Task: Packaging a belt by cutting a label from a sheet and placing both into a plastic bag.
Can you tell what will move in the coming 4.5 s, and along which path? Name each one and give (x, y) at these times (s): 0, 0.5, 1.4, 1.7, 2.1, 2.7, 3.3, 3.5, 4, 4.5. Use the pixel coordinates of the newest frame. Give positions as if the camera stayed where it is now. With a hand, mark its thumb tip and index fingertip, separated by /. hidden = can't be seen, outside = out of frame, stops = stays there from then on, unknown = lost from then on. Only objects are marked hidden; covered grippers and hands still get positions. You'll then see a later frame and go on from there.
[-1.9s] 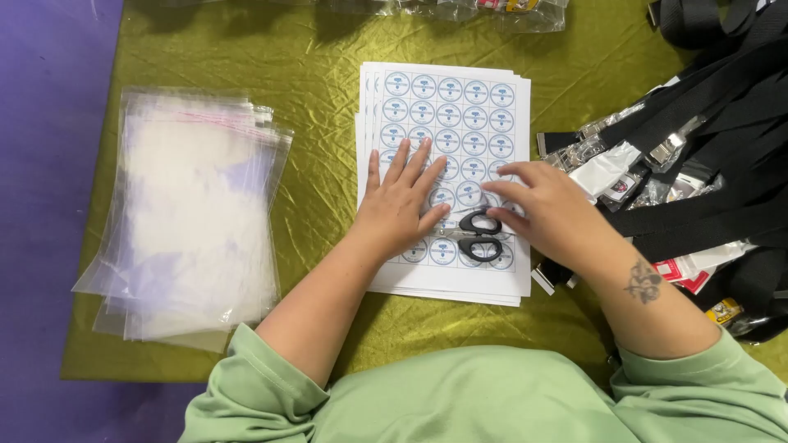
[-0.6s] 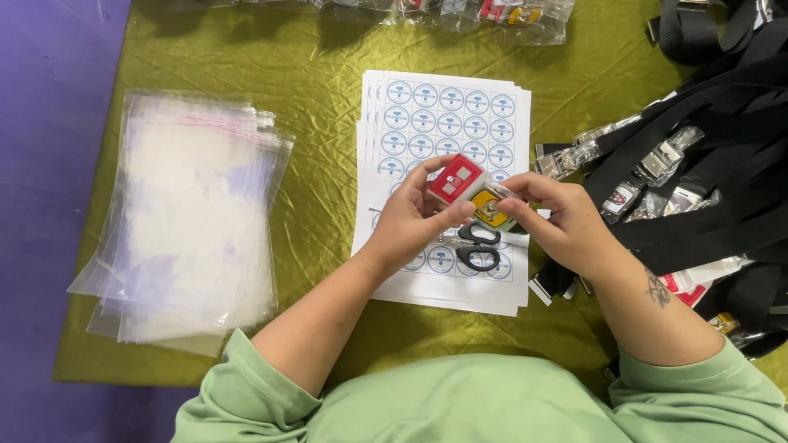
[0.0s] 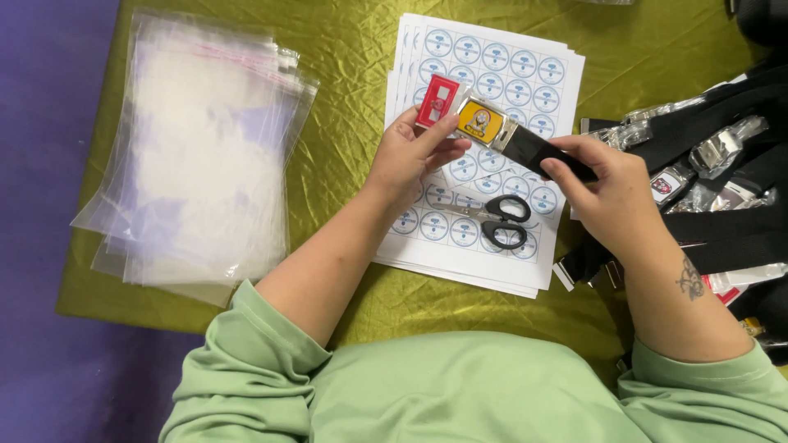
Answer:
black belt with yellow buckle and red tag: (536, 153) (544, 141) (546, 144) (546, 154) (543, 177) (539, 187) (523, 178) (519, 174) (520, 184) (513, 176)
left hand: (456, 118)/(451, 113) (424, 94)/(424, 88) (427, 98)/(423, 92) (437, 103)/(428, 92) (453, 118)/(449, 113) (479, 136)/(485, 113) (522, 187)/(524, 164) (521, 192)/(516, 181) (517, 184)/(513, 173) (495, 152)/(486, 145)
right hand: (549, 165)/(551, 148) (572, 152)/(577, 147) (575, 150)/(578, 149) (586, 165)/(589, 150) (588, 186)/(583, 175) (572, 183)/(558, 179) (541, 198)/(535, 194) (534, 198)/(538, 190) (551, 173)/(547, 188) (602, 177)/(580, 225)

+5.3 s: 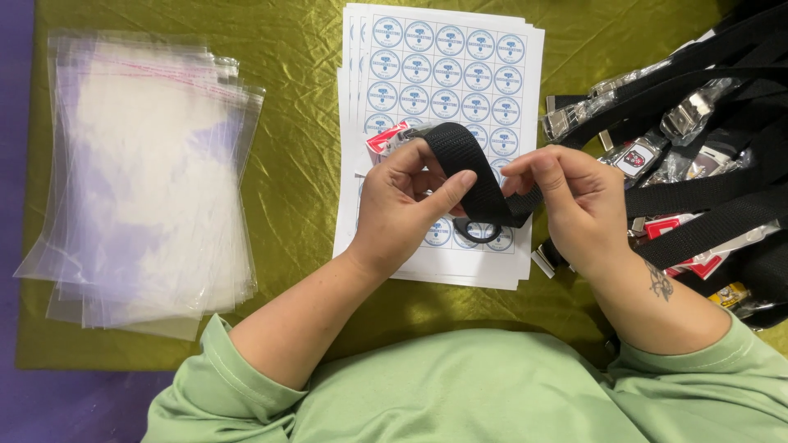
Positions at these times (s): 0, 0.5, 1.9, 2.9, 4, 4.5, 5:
black belt with yellow buckle and red tag: (483, 187) (468, 178) (447, 173) (454, 179) (453, 183) (457, 182) (462, 165)
black-handled scissors: (469, 221) (469, 221) (501, 188) (500, 183) (508, 168) (521, 173) (536, 167)
left hand: (473, 178)/(465, 166) (447, 150)/(438, 144) (425, 146)/(416, 123) (438, 157)/(432, 133) (425, 145)/(414, 141) (434, 152)/(424, 146) (420, 145)/(419, 99)
right hand: (532, 152)/(506, 177) (526, 180)/(521, 213) (489, 241)/(521, 191) (502, 216)/(526, 184) (508, 173)/(555, 155) (505, 195)/(549, 185) (505, 208)/(506, 189)

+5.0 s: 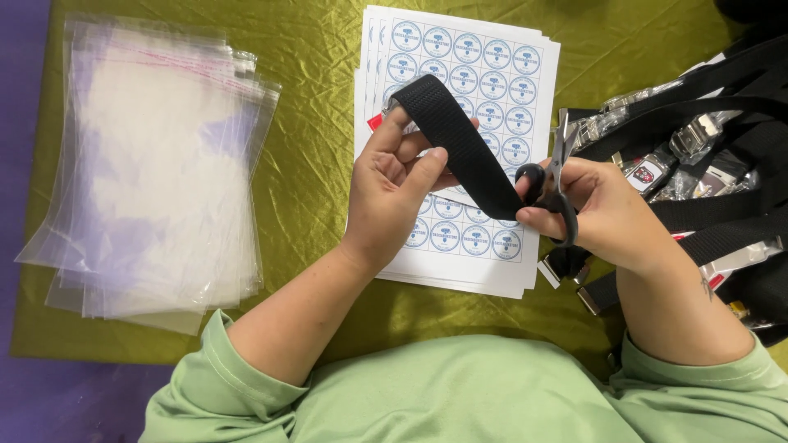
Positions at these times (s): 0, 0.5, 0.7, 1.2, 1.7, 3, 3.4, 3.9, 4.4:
black belt with yellow buckle and red tag: (480, 172) (483, 168) (471, 157) (465, 142) (468, 148) (466, 144) (459, 138) stops
black-handled scissors: (553, 178) (562, 176) (563, 175) (569, 175) (582, 173) (559, 191) (583, 171) (594, 172) (584, 173)
left hand: (443, 150)/(444, 104) (472, 171)/(465, 155) (428, 130)/(423, 105) (399, 108)/(395, 93) (470, 167)/(461, 159) (458, 152)/(447, 147) (389, 103)/(382, 87) (487, 187)/(478, 169) (496, 201)/(491, 201)
right hand: (519, 217)/(520, 199) (516, 211)/(525, 198) (516, 210)/(525, 200) (524, 203)/(533, 190) (542, 188)/(568, 172) (529, 210)/(541, 203) (553, 197)/(555, 194) (544, 195)/(551, 190) (533, 195)/(536, 185)

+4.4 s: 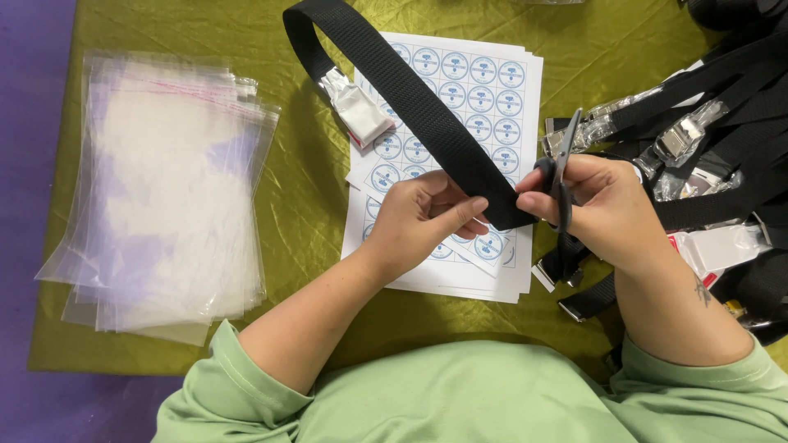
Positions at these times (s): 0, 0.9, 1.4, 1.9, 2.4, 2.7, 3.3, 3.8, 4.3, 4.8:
black belt with yellow buckle and red tag: (449, 145) (442, 139) (438, 134) (431, 132) (433, 133) (419, 136) (409, 152) (415, 153) (413, 156) (435, 205)
black-handled scissors: (559, 176) (568, 178) (557, 190) (550, 190) (539, 207) (554, 202) (567, 134) (527, 140) stops
left hand: (482, 206)/(479, 207) (414, 136)/(411, 143) (488, 212)/(481, 215) (430, 152)/(433, 152) (463, 184)/(445, 194) (439, 175)/(442, 164) (471, 192)/(476, 203) (472, 192)/(477, 201) (360, 121)/(354, 112) (448, 163)/(425, 156)
right hand: (519, 200)/(522, 190) (533, 202)/(539, 194) (520, 217)/(523, 203) (520, 217)/(525, 204) (510, 231)/(518, 217) (523, 230)/(527, 215) (561, 158)/(556, 155) (536, 258)/(517, 221) (686, 173)/(625, 187) (554, 170)/(549, 157)

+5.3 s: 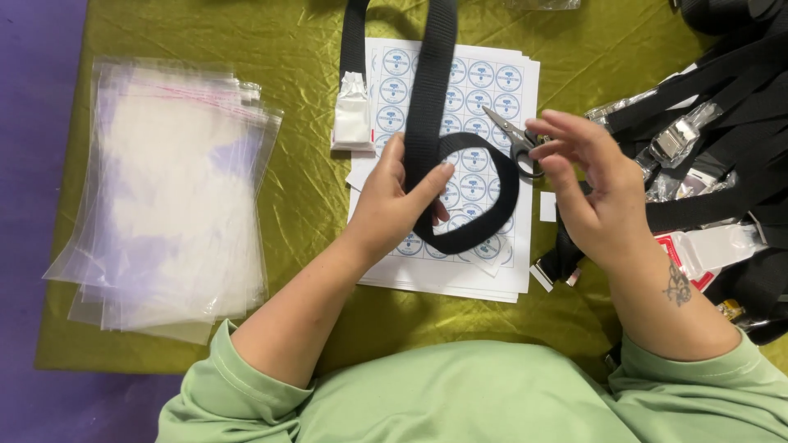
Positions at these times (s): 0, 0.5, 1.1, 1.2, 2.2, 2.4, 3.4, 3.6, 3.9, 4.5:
black belt with yellow buckle and red tag: (425, 160) (367, 152) (374, 153) (377, 156) (436, 174) (429, 172) (467, 167) (451, 186) (454, 179) (453, 159)
left hand: (450, 167)/(436, 158) (344, 131)/(349, 128) (351, 131)/(354, 129) (353, 132)/(355, 130) (425, 160)/(417, 143) (418, 156)/(404, 132) (405, 138)/(394, 133) (434, 157)/(417, 138) (464, 185)/(453, 165) (458, 164)/(460, 162)
right hand: (549, 161)/(548, 117) (453, 238)/(433, 218) (458, 235)/(450, 199) (465, 231)/(451, 201) (484, 207)/(473, 200) (511, 194)/(498, 191) (545, 163)/(534, 171) (537, 165)/(526, 173) (530, 167)/(511, 162) (482, 211)/(474, 205)

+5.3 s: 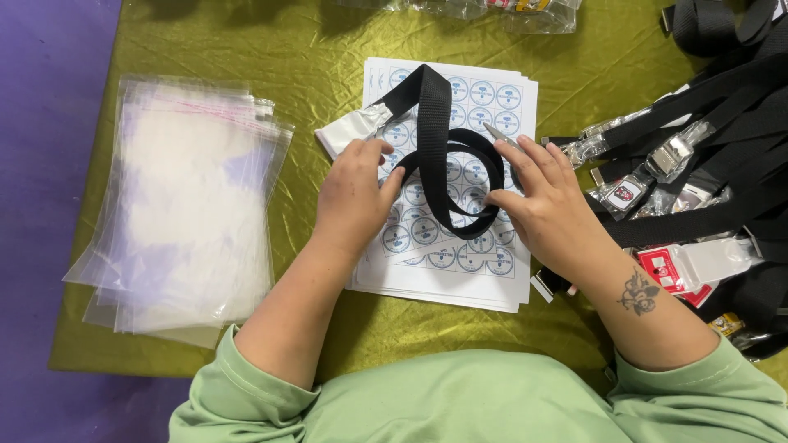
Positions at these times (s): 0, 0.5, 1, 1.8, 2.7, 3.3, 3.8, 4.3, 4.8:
left hand: (398, 169)/(389, 152) (407, 135)/(434, 148) (434, 161)/(390, 119) (456, 173)/(410, 143) (407, 161)/(364, 108) (356, 148)/(362, 114) (359, 125)/(350, 129) (371, 150)/(388, 133) (373, 142)/(365, 123)
right hand: (506, 201)/(495, 201) (490, 220)/(475, 216) (486, 223)/(475, 216) (466, 215)/(449, 199) (473, 215)/(458, 203) (481, 222)/(465, 217) (498, 198)/(483, 196) (479, 207)/(471, 181) (507, 180)/(486, 165)

